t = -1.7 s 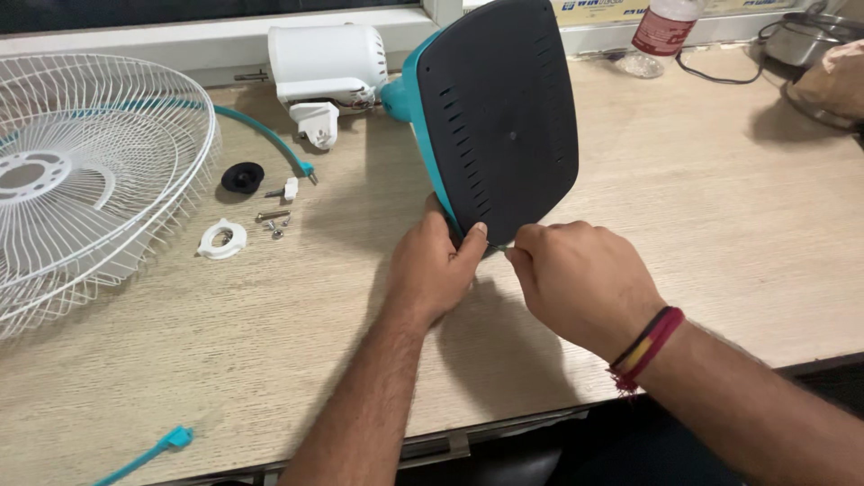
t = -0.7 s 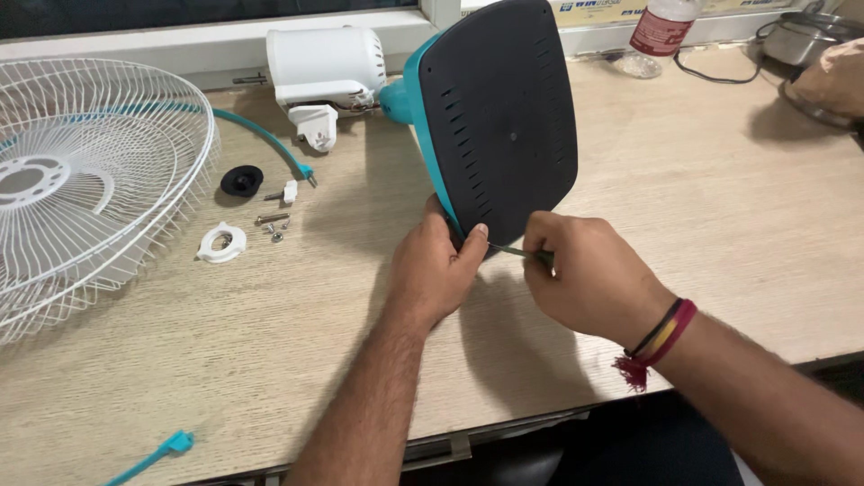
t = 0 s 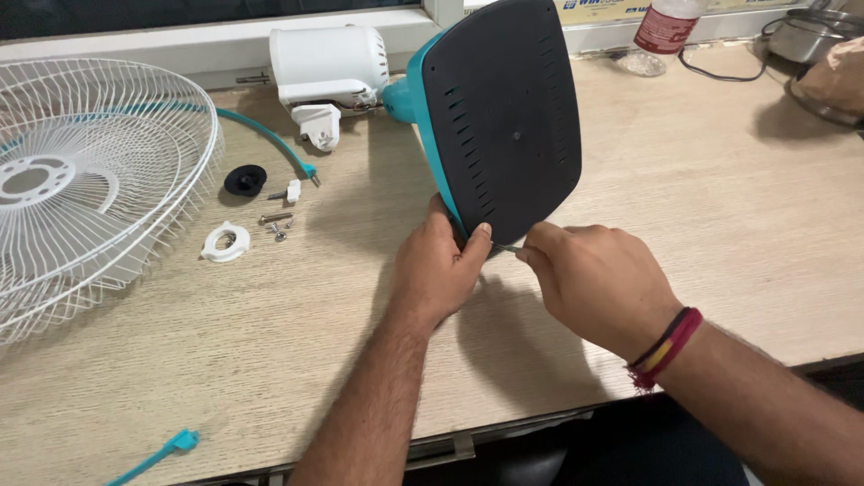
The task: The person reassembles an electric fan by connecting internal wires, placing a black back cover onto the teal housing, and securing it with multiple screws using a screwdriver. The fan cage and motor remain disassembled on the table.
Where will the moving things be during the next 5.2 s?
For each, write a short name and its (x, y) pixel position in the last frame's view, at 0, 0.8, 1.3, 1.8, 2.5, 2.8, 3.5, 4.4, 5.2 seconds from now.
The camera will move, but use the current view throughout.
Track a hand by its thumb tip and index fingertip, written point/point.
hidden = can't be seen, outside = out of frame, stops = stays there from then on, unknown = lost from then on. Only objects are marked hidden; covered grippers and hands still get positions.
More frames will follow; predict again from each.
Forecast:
green-handled screwdriver: (520, 252) (536, 257) (525, 255) (544, 254) (540, 258) (523, 254) (531, 259) (544, 264) (530, 256)
right hand: (528, 255)/(538, 258) (531, 262)/(553, 262) (532, 249)/(544, 247) (540, 258)/(533, 250) (537, 262)/(543, 256) (539, 255)/(537, 262) (541, 245)/(544, 244) (536, 268)/(524, 248) (538, 272)/(525, 254)

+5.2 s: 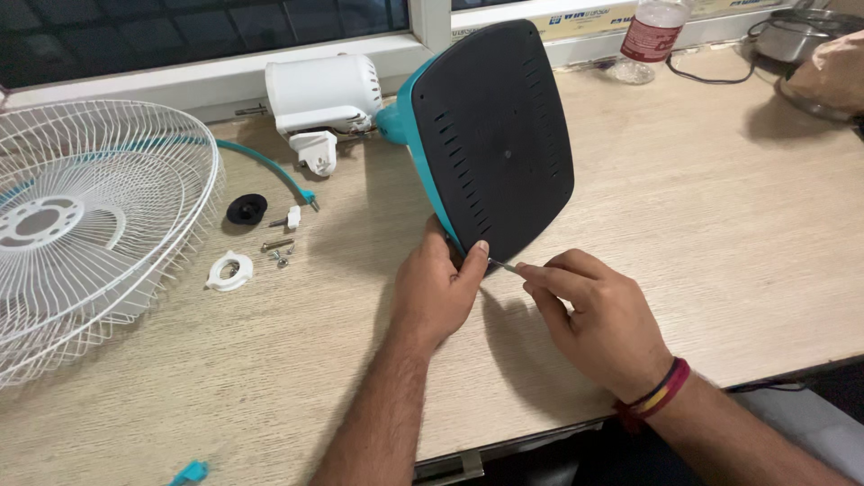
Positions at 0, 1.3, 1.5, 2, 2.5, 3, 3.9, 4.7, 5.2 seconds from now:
green-handled screwdriver: (527, 274) (535, 278) (536, 276) (515, 269) (528, 276) (513, 272) (520, 275) (419, 294) (359, 232)
left hand: (481, 247)/(459, 227) (480, 248)/(458, 225) (481, 248)/(459, 228) (479, 249)/(452, 224) (480, 245)/(452, 222) (479, 250)/(452, 231) (482, 249)/(452, 222) (340, 274)/(332, 253) (261, 268)/(252, 257)
right hand: (535, 289)/(521, 272) (536, 287)/(529, 277) (533, 281)/(527, 272) (526, 275)/(520, 271) (534, 301)/(536, 279) (519, 270)/(531, 279) (534, 273)/(531, 274) (441, 330)/(406, 313) (366, 258)/(348, 252)

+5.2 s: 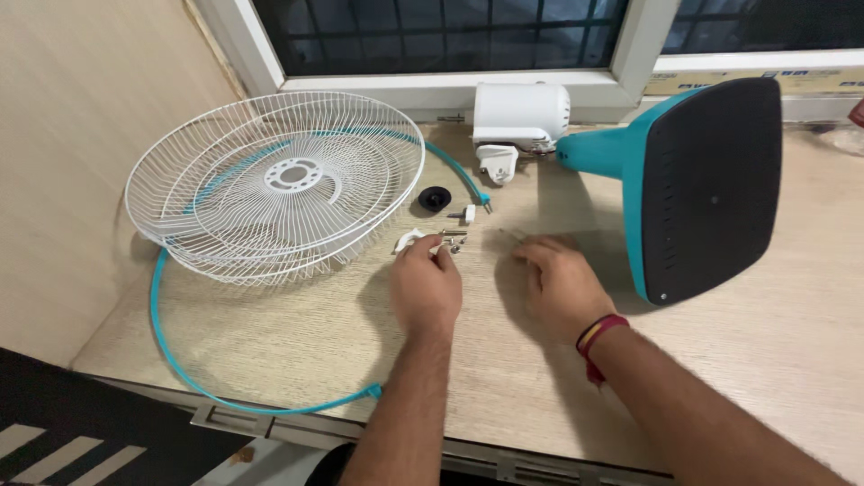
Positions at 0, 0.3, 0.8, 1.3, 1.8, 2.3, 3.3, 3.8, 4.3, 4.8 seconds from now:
teal fan body with black base cover: (668, 181) (668, 181) (668, 181) (668, 181) (668, 181) (684, 182) (674, 195) stops
green-handled screwdriver: (521, 240) (519, 238) (529, 253) stops
small silver screw: hidden hidden hidden (517, 274) hidden hidden (670, 303) (648, 304) stops
left hand: (445, 249)/(439, 238) (455, 242)/(446, 243) (444, 239)/(440, 241) (511, 270)/(511, 272) (624, 287)/(595, 273) (667, 272)/(635, 250) (650, 277)/(635, 261) (645, 283)/(632, 264) (645, 283)/(634, 264) (559, 253)/(546, 228)
right hand: (536, 264)/(518, 255) (534, 255)/(517, 247) (528, 260)/(521, 240) (528, 276)/(528, 266) (753, 282)/(740, 285) (757, 255)/(750, 261) (684, 316)/(672, 309) (660, 320)/(656, 310) (659, 313)/(651, 300) (711, 280)/(696, 289)

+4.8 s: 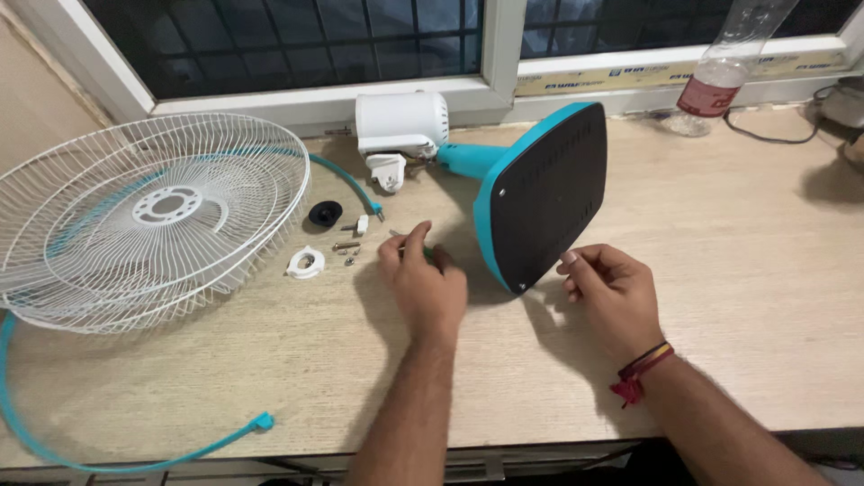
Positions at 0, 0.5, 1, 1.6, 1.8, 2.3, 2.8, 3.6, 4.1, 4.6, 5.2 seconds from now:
teal fan body with black base cover: (525, 186) (525, 186) (525, 186) (527, 189) (524, 189) (508, 189) stops
green-handled screwdriver: (427, 251) (414, 251) (459, 278) (596, 263) (591, 293) (530, 304) (532, 304) (528, 308) (532, 308) (530, 309) (527, 303)
left hand: (441, 249)/(427, 227) (420, 260)/(406, 237) (466, 283)/(456, 270) (514, 285)/(490, 253) (514, 276)/(494, 261) (475, 264)/(462, 240) (477, 271)/(462, 239) (478, 276)/(458, 240) (480, 281)/(461, 241) stops
right hand: (567, 255)/(558, 266) (548, 276)/(544, 279) (517, 312)/(520, 303) (603, 276)/(589, 258) (597, 302)/(587, 284) (534, 317)/(528, 306) (530, 315)/(529, 302) (524, 320)/(525, 307) (529, 320)/(532, 313) (523, 317)/(527, 305) (526, 305)/(531, 306)

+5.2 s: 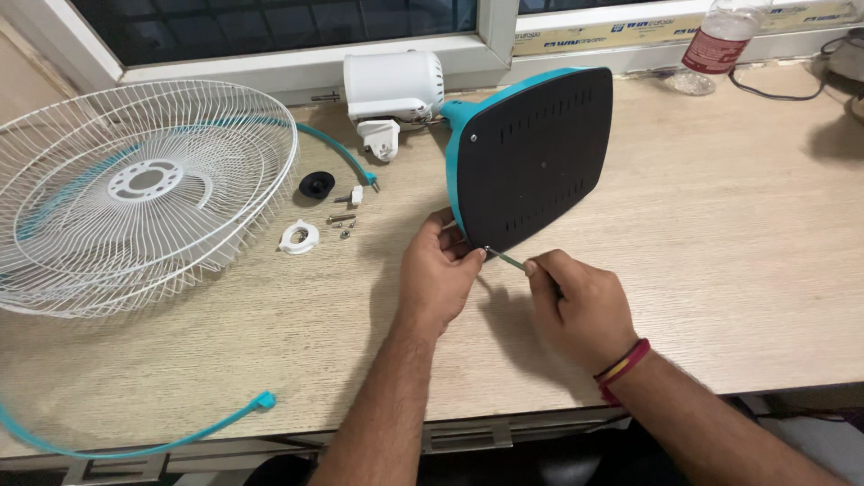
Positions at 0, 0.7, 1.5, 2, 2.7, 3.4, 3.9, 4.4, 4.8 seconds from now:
green-handled screwdriver: (527, 269) (535, 272) (531, 270) (532, 273) (524, 266) (511, 263) (510, 260) (503, 256) (512, 265)
left hand: (479, 251)/(458, 212) (481, 251)/(463, 210) (483, 253)/(465, 214) (482, 253)/(464, 214) (487, 240)/(471, 214) (490, 224)/(474, 215) (488, 224)/(475, 212) (488, 228)/(472, 218) (490, 227)/(471, 222)
right hand: (528, 269)/(532, 270) (528, 273)/(538, 264) (535, 266)/(538, 262) (540, 266)/(539, 258) (530, 269)/(542, 279) (528, 285)/(528, 284) (531, 274)/(524, 277) (526, 281)/(522, 272) (521, 267)/(514, 279)

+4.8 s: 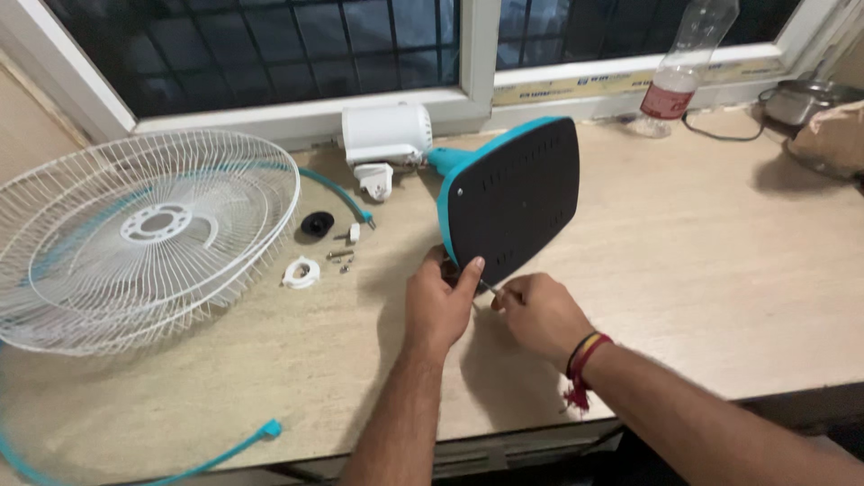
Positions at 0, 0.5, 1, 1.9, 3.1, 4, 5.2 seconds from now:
teal fan body with black base cover: (493, 190) (489, 190) (490, 189) (491, 189) (503, 172) stops
green-handled screwdriver: (499, 294) (493, 291) (510, 308) (494, 290) (517, 295) (403, 243) (407, 246)
left hand: (478, 260)/(461, 255) (474, 259)/(459, 247) (475, 260)/(460, 252) (477, 261)/(462, 253) (460, 274)/(466, 243) (324, 261)/(323, 253) (329, 261)/(329, 260)
right hand: (508, 296)/(501, 307) (501, 293)/(498, 313) (503, 294)/(504, 306) (498, 292)/(497, 310) (507, 309)/(509, 315) (406, 250)/(405, 247) (403, 250)/(411, 238)

